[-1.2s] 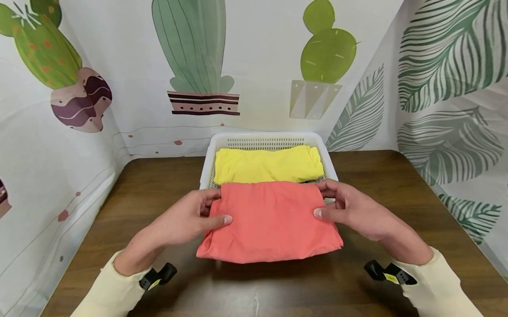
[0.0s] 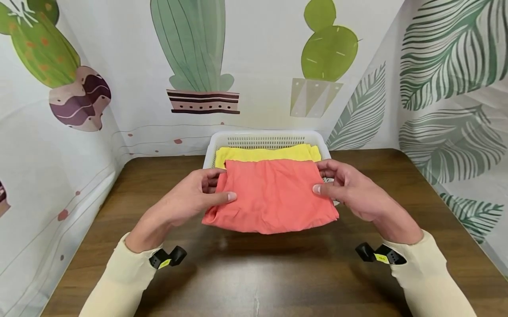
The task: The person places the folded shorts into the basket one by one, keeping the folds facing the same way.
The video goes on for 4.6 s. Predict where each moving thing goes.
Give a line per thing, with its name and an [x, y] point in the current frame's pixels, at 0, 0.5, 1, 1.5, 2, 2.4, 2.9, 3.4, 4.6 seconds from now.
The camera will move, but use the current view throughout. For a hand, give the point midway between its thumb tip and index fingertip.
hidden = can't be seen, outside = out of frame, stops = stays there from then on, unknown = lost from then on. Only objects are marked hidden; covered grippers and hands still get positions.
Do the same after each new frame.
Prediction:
folded coral-red shorts: [271, 195] [271, 187] [271, 178] [271, 170] [269, 165] [268, 166] [267, 167] [267, 169] [267, 174]
left hand: [238, 190] [236, 182] [234, 170] [234, 161] [232, 157] [232, 159] [232, 161] [232, 166] [232, 170]
right hand: [313, 181] [313, 171] [313, 161] [314, 155] [312, 154] [310, 155] [309, 157] [307, 161] [305, 165]

